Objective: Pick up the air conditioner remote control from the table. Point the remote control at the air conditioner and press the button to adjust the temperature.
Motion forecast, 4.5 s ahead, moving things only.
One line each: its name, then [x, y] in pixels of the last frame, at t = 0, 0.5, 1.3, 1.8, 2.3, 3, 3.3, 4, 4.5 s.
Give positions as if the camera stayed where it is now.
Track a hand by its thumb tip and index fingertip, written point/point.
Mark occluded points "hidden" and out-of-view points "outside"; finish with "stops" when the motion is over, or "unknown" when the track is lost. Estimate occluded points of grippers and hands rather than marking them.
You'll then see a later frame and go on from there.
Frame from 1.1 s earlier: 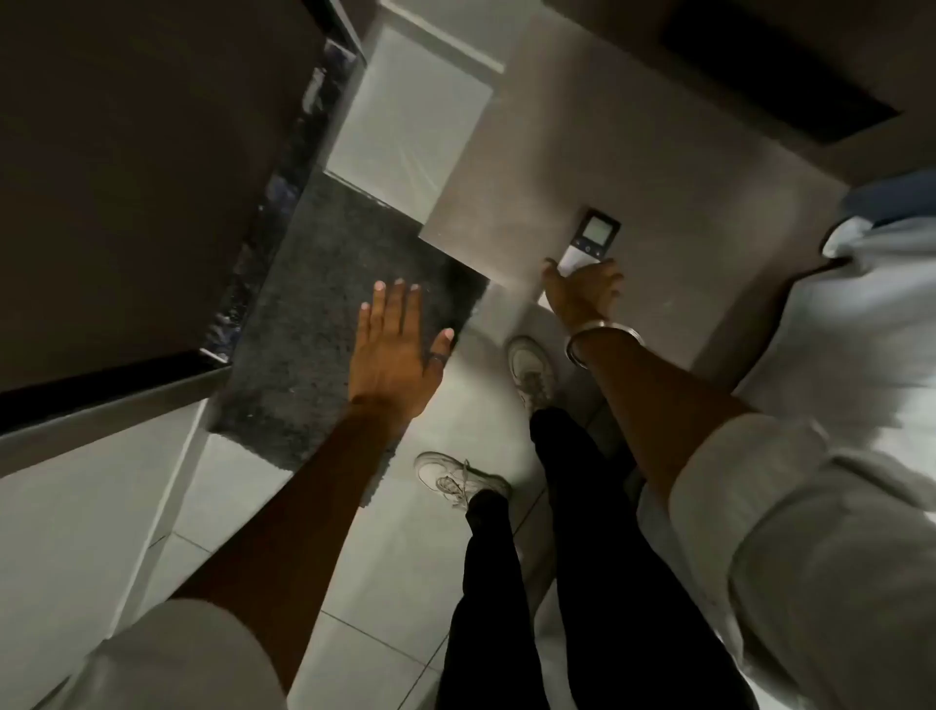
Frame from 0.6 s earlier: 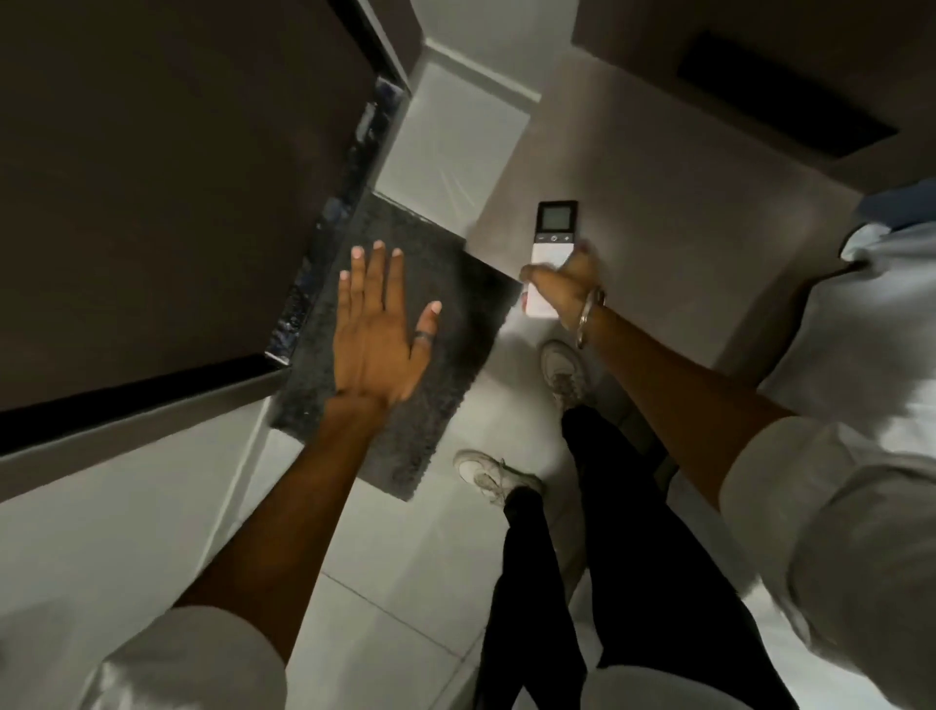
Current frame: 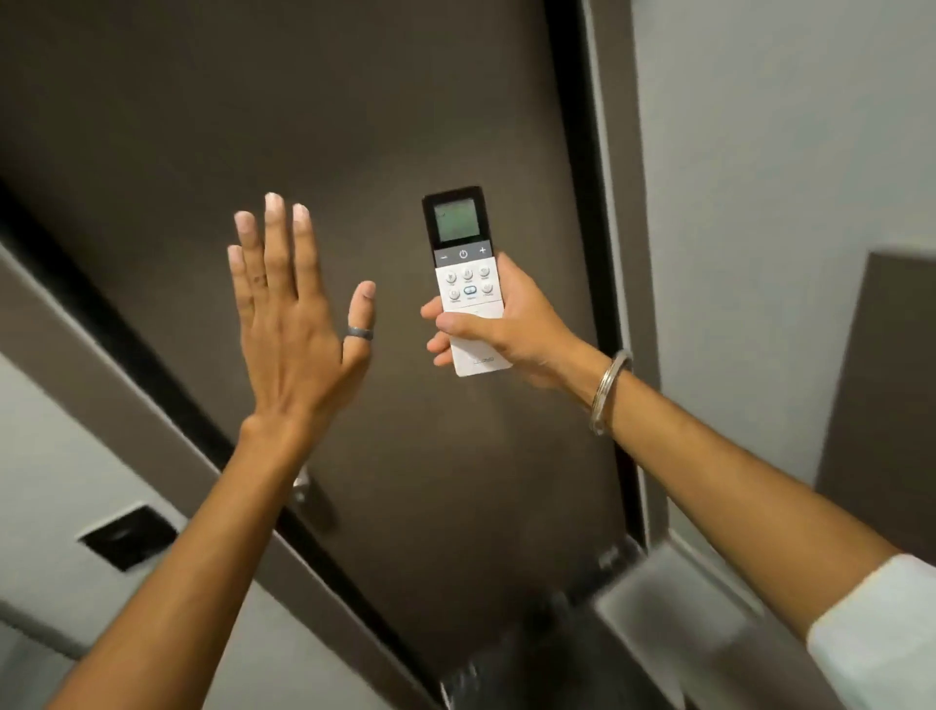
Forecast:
white and black air conditioner remote: [468, 281] [154, 20] [236, 39] [251, 28] [261, 16] [265, 2] [261, 20] [298, 33] [307, 45]
left hand: [345, 268]/[265, 198] [33, 107]/outside [103, 119]/outside [118, 107]/outside [108, 106]/outside [106, 98]/outside [110, 99]/outside [126, 117]/outside [122, 112]/outside
right hand: [430, 317]/[445, 272] [93, 49]/outside outside/[187, 12] outside/[209, 2] outside outside outside outside/[254, 40] outside/[267, 50]

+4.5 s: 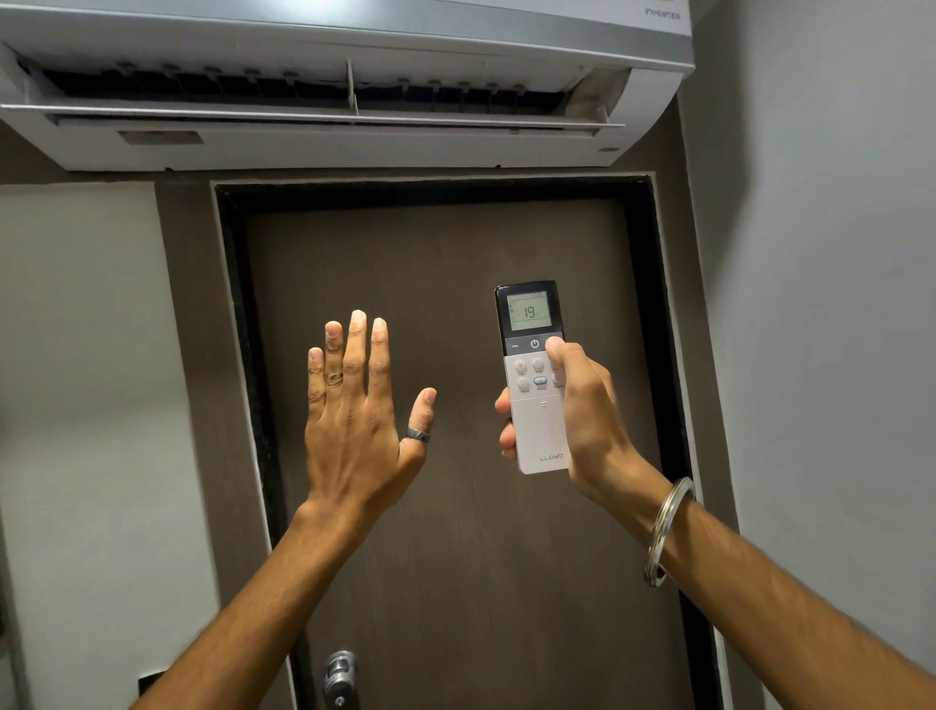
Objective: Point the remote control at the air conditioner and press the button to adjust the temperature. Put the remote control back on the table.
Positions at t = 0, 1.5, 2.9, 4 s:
white and black air conditioner remote: [537, 378] [536, 373] [541, 393] outside
left hand: [423, 388]/[369, 321] [424, 383]/[366, 315] [443, 406]/[390, 340] outside
right hand: [549, 342]/[510, 373] [548, 337]/[514, 368] [509, 395]/[535, 387] outside

